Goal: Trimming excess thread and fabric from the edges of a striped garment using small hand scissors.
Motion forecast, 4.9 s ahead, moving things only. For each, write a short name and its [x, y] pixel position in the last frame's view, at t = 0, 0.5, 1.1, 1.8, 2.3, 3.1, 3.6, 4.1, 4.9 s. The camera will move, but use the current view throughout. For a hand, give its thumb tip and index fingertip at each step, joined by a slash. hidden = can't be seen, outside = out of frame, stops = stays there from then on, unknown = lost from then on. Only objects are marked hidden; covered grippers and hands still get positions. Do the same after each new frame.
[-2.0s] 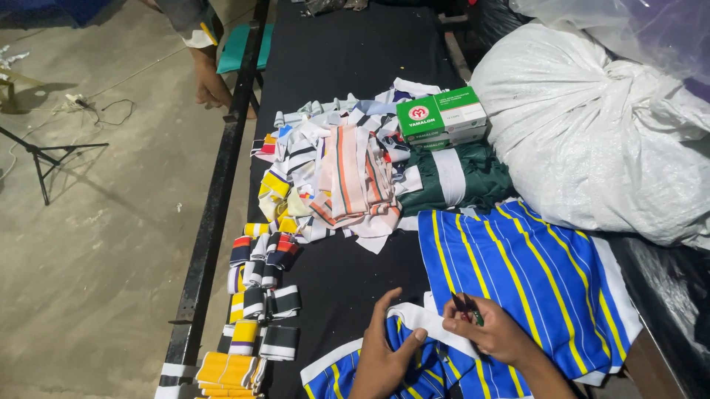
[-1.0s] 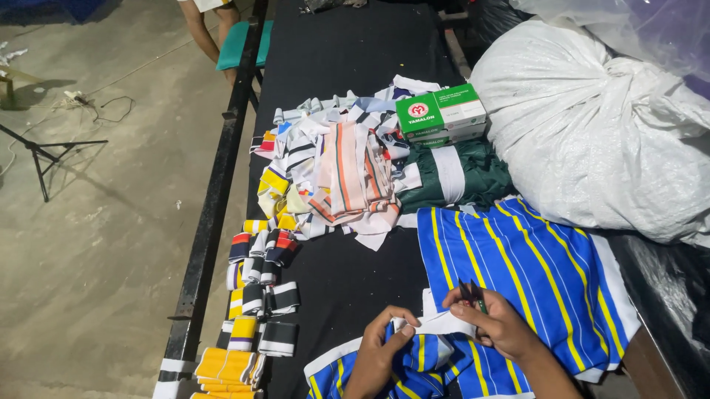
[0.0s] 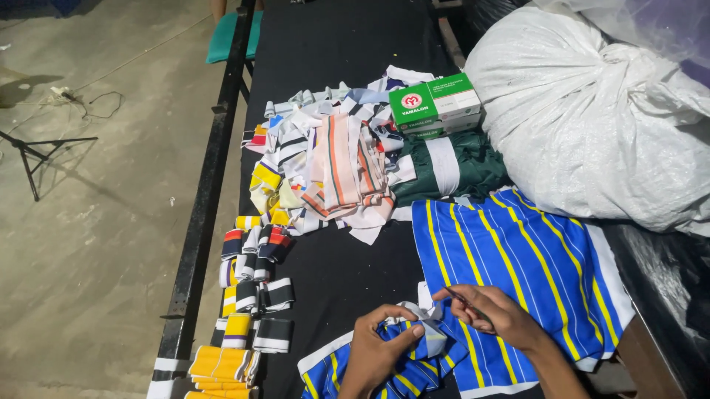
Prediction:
small thread snips: [470, 309] [452, 320] [447, 324] [443, 323] stops
left hand: [422, 324]/[417, 321] [425, 327]/[422, 311] [431, 331]/[430, 312] [433, 335]/[435, 315] [430, 334]/[434, 321] [432, 332]/[435, 314] [430, 328]/[432, 313] [422, 324]/[427, 315] [429, 329]/[432, 319]
right hand: [462, 290]/[434, 298] [450, 325]/[434, 323] [443, 327]/[433, 328] [440, 324]/[458, 343] [440, 327]/[450, 345] [440, 326]/[454, 346] [438, 325]/[463, 340] [439, 325]/[430, 334] [437, 325]/[444, 345]

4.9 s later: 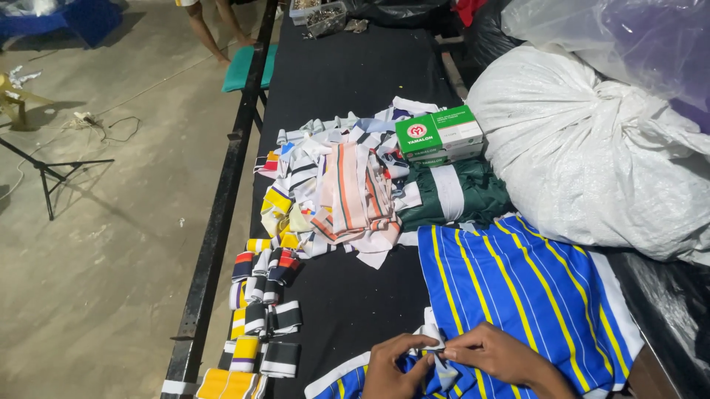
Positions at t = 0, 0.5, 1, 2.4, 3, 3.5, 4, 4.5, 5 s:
left hand: [436, 355]/[438, 345] [438, 358]/[440, 343] [438, 357]/[439, 341] [441, 363]/[442, 343] [419, 345]/[429, 335] [422, 343]/[430, 345] [430, 351]/[433, 340] [431, 353]/[434, 341] [427, 361]/[436, 343]
right hand: [444, 352]/[450, 373] [444, 353]/[462, 373] [444, 354]/[469, 370] [445, 359]/[467, 377] [447, 357]/[441, 368] [447, 356]/[437, 361] [449, 355]/[436, 355] [450, 356]/[434, 356] [448, 359]/[442, 370]

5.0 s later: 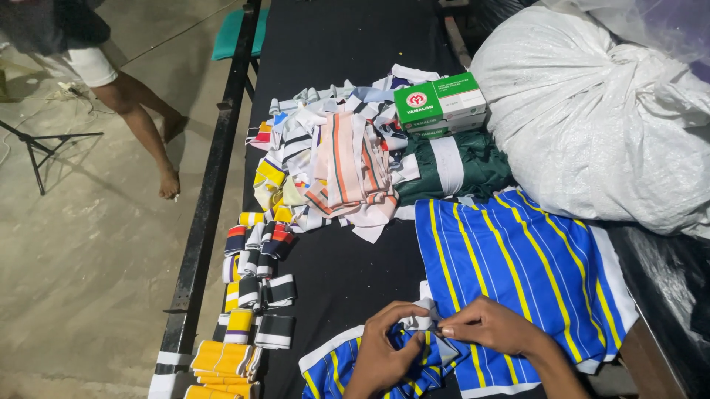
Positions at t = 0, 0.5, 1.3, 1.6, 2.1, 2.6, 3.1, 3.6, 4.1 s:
blue and yellow striped garment with white trim: [404, 358] [403, 359] [401, 354] [403, 354] [403, 349] [405, 339] [408, 351] stops
left hand: [421, 334]/[431, 316] [423, 335]/[433, 317] [415, 328]/[426, 330] [415, 320]/[426, 321] [405, 317]/[426, 318] [424, 319]/[425, 311] [426, 316]/[431, 314] [427, 319]/[434, 318] [431, 321]/[434, 317]
right hand: [443, 331]/[436, 342] [441, 332]/[463, 348] [441, 330]/[455, 349] [441, 330]/[451, 348] [444, 330]/[429, 335] [443, 329]/[430, 343] [447, 327]/[434, 326] stops

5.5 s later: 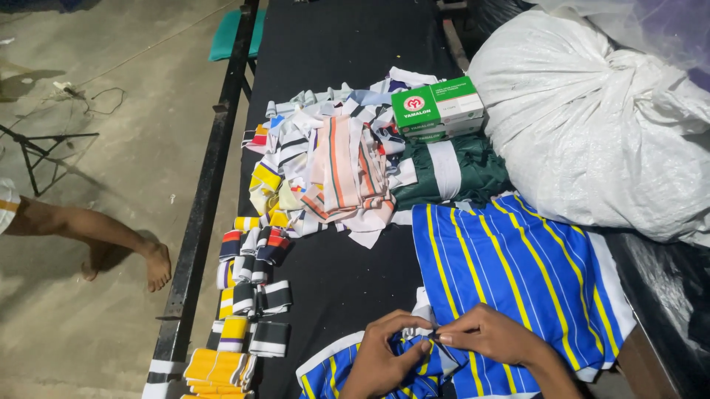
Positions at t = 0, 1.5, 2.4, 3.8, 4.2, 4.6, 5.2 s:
left hand: [432, 340]/[433, 328] [404, 314]/[415, 324] [420, 334]/[427, 330] [432, 344]/[432, 327] stops
right hand: [441, 338]/[433, 351] [443, 341]/[431, 339] [443, 341]/[428, 336] [441, 338]/[428, 345] [440, 338]/[427, 341] [441, 338]/[431, 348] [440, 339]/[434, 353]

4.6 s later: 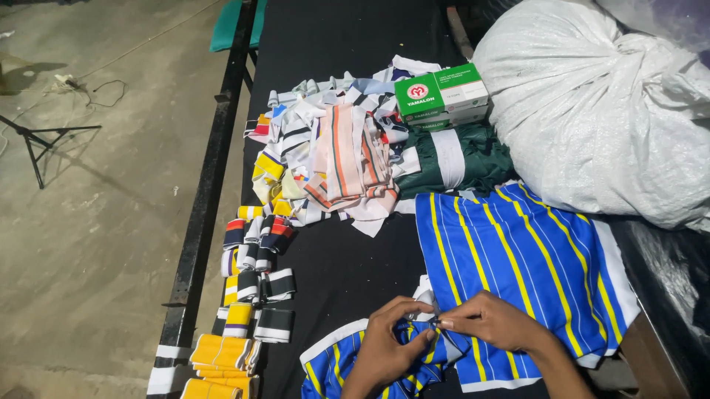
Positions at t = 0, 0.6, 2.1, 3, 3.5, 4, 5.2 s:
small thread snips: [442, 320] [443, 322] [461, 312] [465, 294] [466, 296] [465, 303] [471, 286]
left hand: [435, 329]/[435, 311] [436, 331]/[437, 313] [427, 333]/[438, 314] [411, 317]/[415, 305] [422, 333]/[431, 317] [419, 314]/[421, 300] [427, 323]/[428, 307]
right hand: [444, 324]/[434, 335] [443, 325]/[437, 339] [464, 313]/[442, 315] [445, 308]/[442, 300] [445, 311]/[444, 306] [445, 319]/[442, 310] [449, 296]/[442, 290]

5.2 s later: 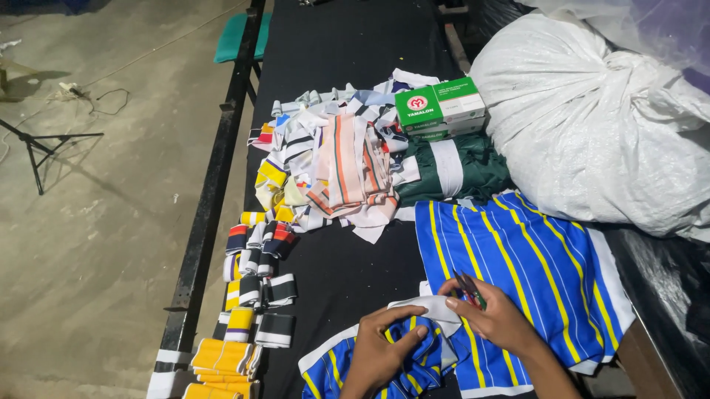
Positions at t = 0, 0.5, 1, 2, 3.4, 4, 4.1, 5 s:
small thread snips: [469, 290] [458, 318] [449, 322] [444, 320] stops
right hand: [448, 301]/[441, 295] [454, 320]/[431, 320] [454, 326]/[434, 321] [443, 323]/[431, 327] [441, 321]/[432, 329] [439, 322]/[467, 337] [438, 322]/[469, 336] [439, 322]/[463, 339]

